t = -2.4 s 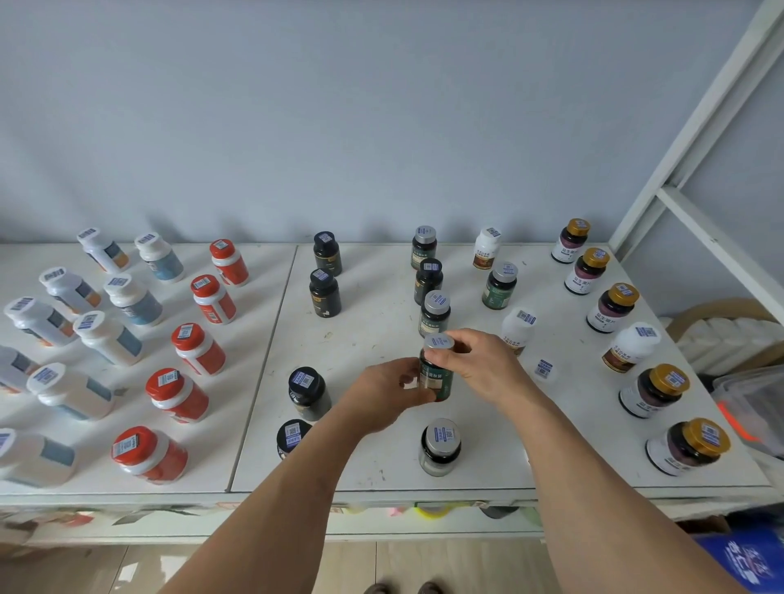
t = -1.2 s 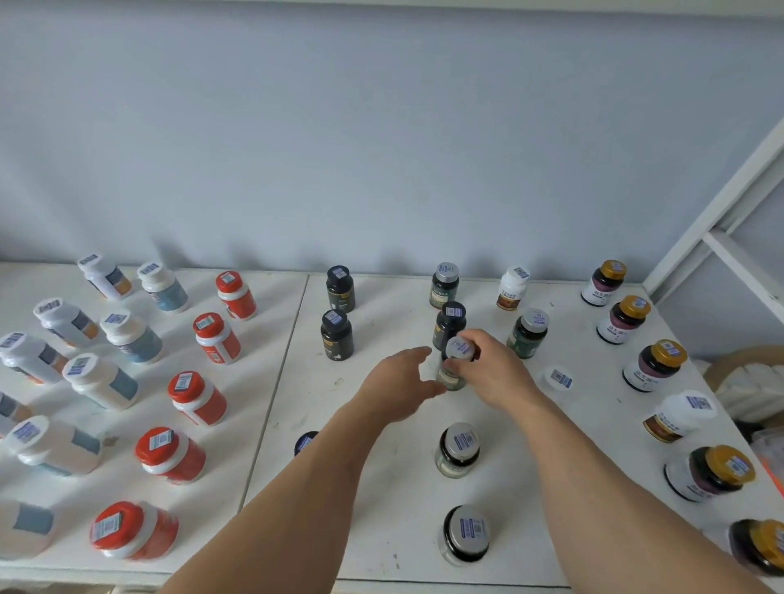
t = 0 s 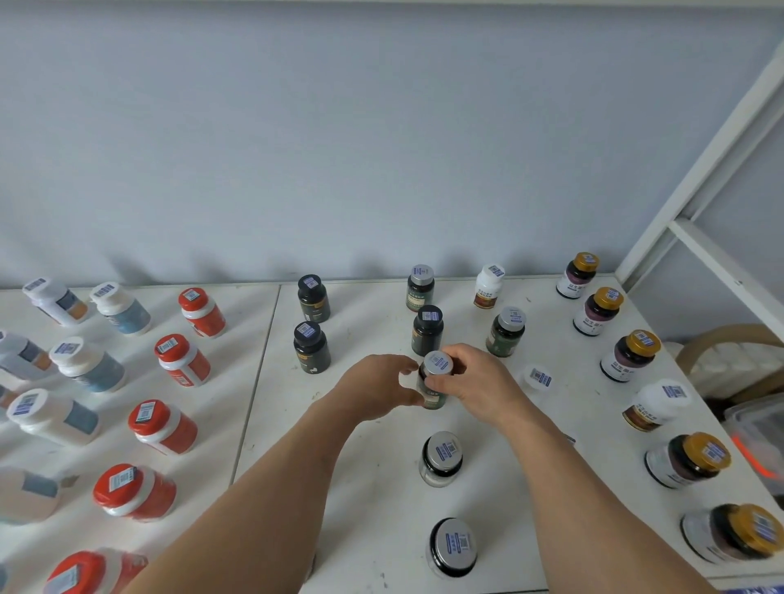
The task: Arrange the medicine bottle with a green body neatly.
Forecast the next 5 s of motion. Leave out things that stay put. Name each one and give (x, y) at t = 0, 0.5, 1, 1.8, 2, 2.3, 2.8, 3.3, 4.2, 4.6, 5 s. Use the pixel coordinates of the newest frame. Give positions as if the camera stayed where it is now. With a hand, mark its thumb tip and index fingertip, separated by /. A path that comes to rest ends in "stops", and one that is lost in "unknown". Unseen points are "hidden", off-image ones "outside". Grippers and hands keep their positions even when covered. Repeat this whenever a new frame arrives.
black bottle with black cap: (428, 329) (428, 329) (428, 326) (424, 312) (423, 308) (422, 310) (379, 341) (307, 394) (306, 406) stops
left hand: (424, 397)/(417, 363) (412, 372)/(405, 342) (416, 347)/(402, 321) (421, 328)/(421, 328) (423, 326)/(423, 321) (411, 339)/(404, 311) (356, 353)/(355, 335) (278, 393)/(286, 367) (300, 360)/(298, 350) (392, 300)/(384, 280) (411, 303)/(396, 281)
right hand: (424, 382)/(431, 360) (430, 335)/(445, 311) (416, 321)/(428, 314) (415, 286)/(419, 293) (408, 291)/(419, 291) (415, 305)/(415, 288) (372, 341)/(370, 317) (297, 402)/(300, 369) (313, 373)/(325, 337) (414, 290)/(424, 268) (413, 285)/(425, 268)

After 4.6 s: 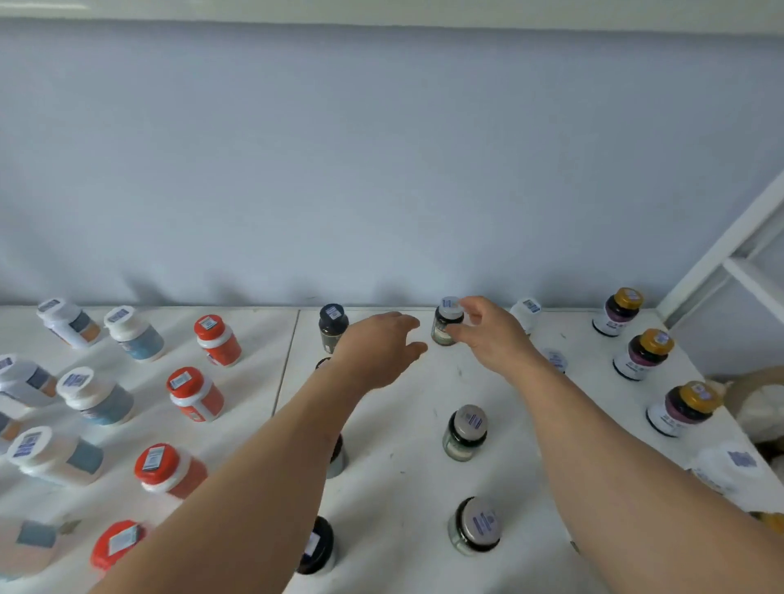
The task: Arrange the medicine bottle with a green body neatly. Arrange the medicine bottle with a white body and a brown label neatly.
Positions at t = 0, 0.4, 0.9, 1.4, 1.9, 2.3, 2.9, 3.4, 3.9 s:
left hand: (424, 338)/(414, 314) (441, 337)/(423, 311) (455, 328)/(456, 318) (456, 326)/(451, 318) (431, 337)/(419, 324) (450, 338)/(438, 325) (564, 493)/(541, 457) outside outside
right hand: (446, 326)/(456, 301) (442, 317)/(454, 298) (447, 287)/(448, 286) (446, 289)/(451, 285) (435, 329)/(441, 306) (459, 345)/(464, 335) (588, 497)/(583, 457) outside outside

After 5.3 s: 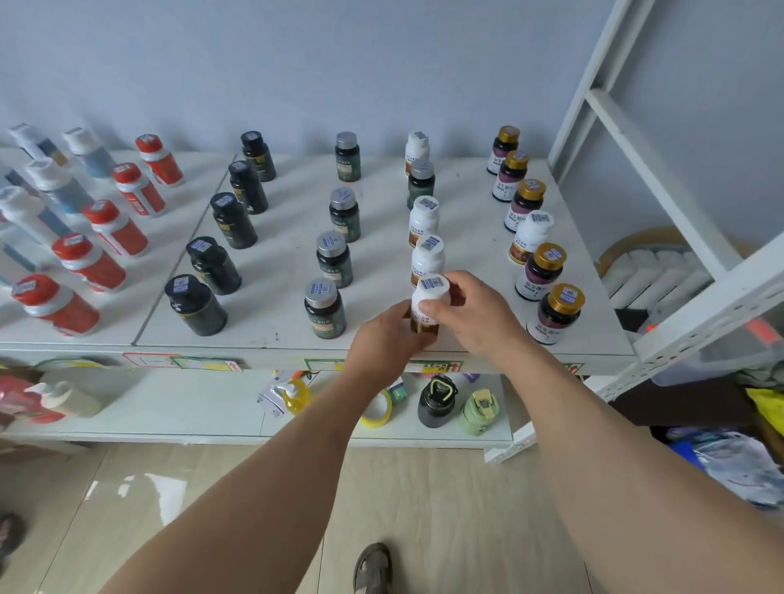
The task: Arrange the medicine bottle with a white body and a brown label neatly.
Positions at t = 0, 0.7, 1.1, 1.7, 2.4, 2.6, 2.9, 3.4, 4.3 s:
white bottle with brown label: (428, 256) (428, 256) (428, 256) (428, 256) (425, 248) (426, 241) (423, 236) (424, 246) (424, 265)
left hand: (434, 331)/(425, 313) (433, 343)/(438, 326) (425, 330)/(418, 303) (408, 294)/(399, 257) (428, 268)/(419, 257) (427, 259)/(428, 249) (422, 252)/(425, 247) (414, 261)/(412, 239) (415, 218)/(406, 198)
right hand: (423, 303)/(433, 281) (426, 279)/(438, 277) (418, 293)/(428, 276) (429, 276)/(443, 256) (416, 230)/(425, 221) (413, 212)/(427, 210) (410, 200)/(423, 212) (417, 225)/(425, 223) (416, 214)/(423, 200)

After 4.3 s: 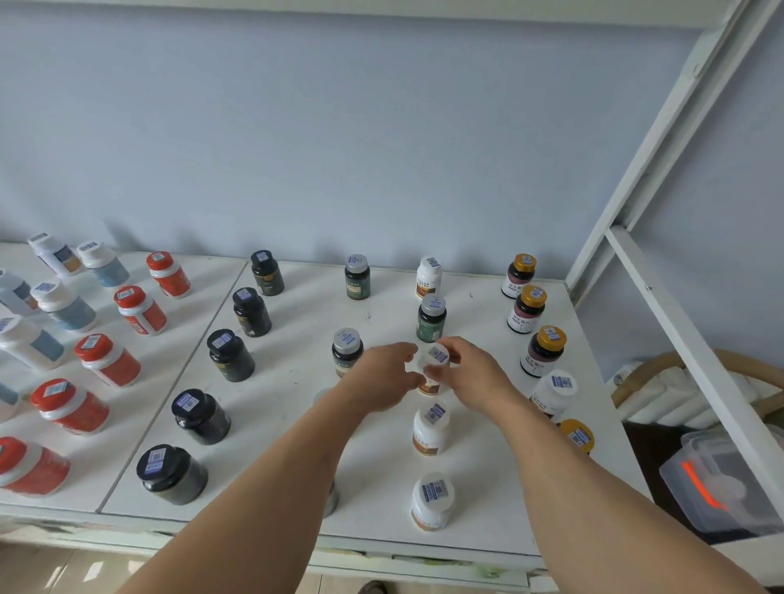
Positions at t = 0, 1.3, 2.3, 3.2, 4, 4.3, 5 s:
green bottle with silver cap: (431, 318) (431, 318) (430, 317) (439, 289) (441, 294) (428, 300) (353, 296)
left hand: (422, 373)/(414, 342) (415, 370)/(414, 337) (410, 322)/(409, 293) (437, 314)/(440, 306) (418, 300)/(416, 285) (396, 296)/(387, 299) (324, 288)/(315, 293)
right hand: (423, 366)/(432, 344) (427, 337)/(435, 330) (426, 321)/(433, 292) (430, 261)/(442, 273) (435, 281)/(441, 275) (419, 293)/(427, 282) (342, 292)/(353, 280)

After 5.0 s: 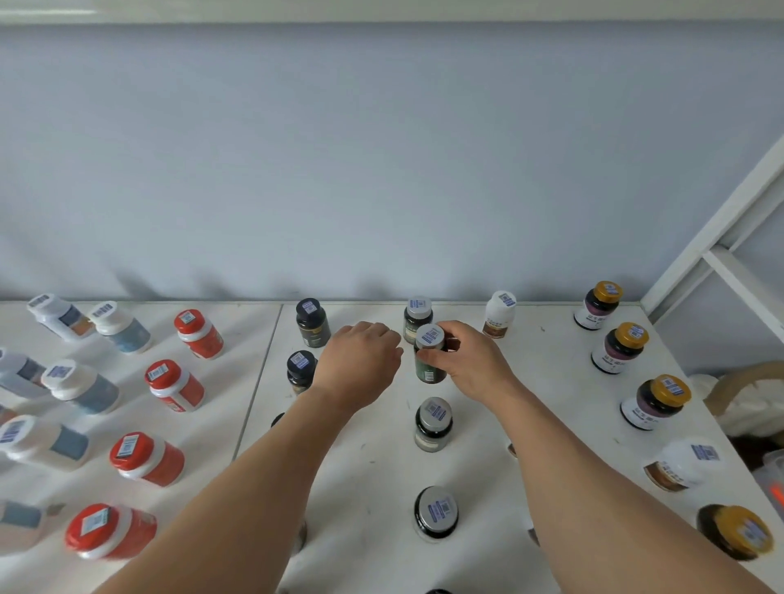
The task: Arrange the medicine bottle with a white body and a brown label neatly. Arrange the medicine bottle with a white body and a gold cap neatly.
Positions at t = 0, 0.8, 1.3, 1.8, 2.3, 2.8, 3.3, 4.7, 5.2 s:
green bottle with silver cap: (430, 354) (414, 357) stops
white bottle with brown label: (499, 314) (499, 314) (498, 314) (513, 303) (520, 298) (500, 314) (494, 316) stops
left hand: (395, 347)/(384, 354) (415, 330)/(408, 333) (484, 328)/(472, 312) (522, 326)/(521, 316) (527, 323)/(532, 315) (492, 328)/(479, 319) (495, 332)/(480, 326) outside outside
right hand: (418, 351)/(425, 333) (441, 326)/(454, 308) (491, 314)/(497, 300) (509, 282)/(507, 286) (515, 275)/(517, 280) (494, 312)/(497, 298) (496, 327)/(512, 303) outside outside

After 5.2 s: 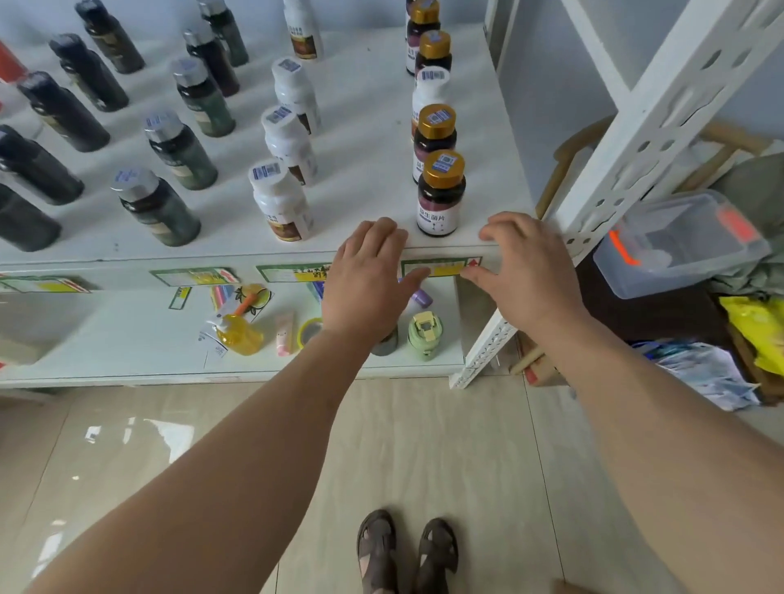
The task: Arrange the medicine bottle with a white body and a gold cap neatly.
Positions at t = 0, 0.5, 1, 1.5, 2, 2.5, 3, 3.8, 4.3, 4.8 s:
gold-capped bottle with white label: (440, 194) (440, 194) (440, 197) (434, 181) (428, 168) (431, 176) (435, 190) stops
gold-capped bottle with white label: (434, 137) (434, 137) (434, 137) (434, 137) (434, 137) (434, 137) (434, 137) (437, 119) (426, 95) (427, 94)
left hand: (422, 268)/(398, 239) (410, 265)/(395, 240) (434, 232)/(401, 191) (442, 212)/(432, 189) (437, 198)/(426, 168) (435, 203)/(418, 174) (424, 198)/(399, 162) (432, 130)/(416, 123) (429, 103)/(428, 108) (427, 103)/(427, 108)
right hand: (467, 268)/(485, 238) (479, 267)/(488, 242) (431, 182)/(456, 140) (412, 133)/(423, 142) (400, 101)/(421, 132) (407, 138)/(421, 132) (415, 175)/(431, 145) (427, 85)/(437, 84) (412, 31)/(429, 53) (412, 33)/(427, 51)

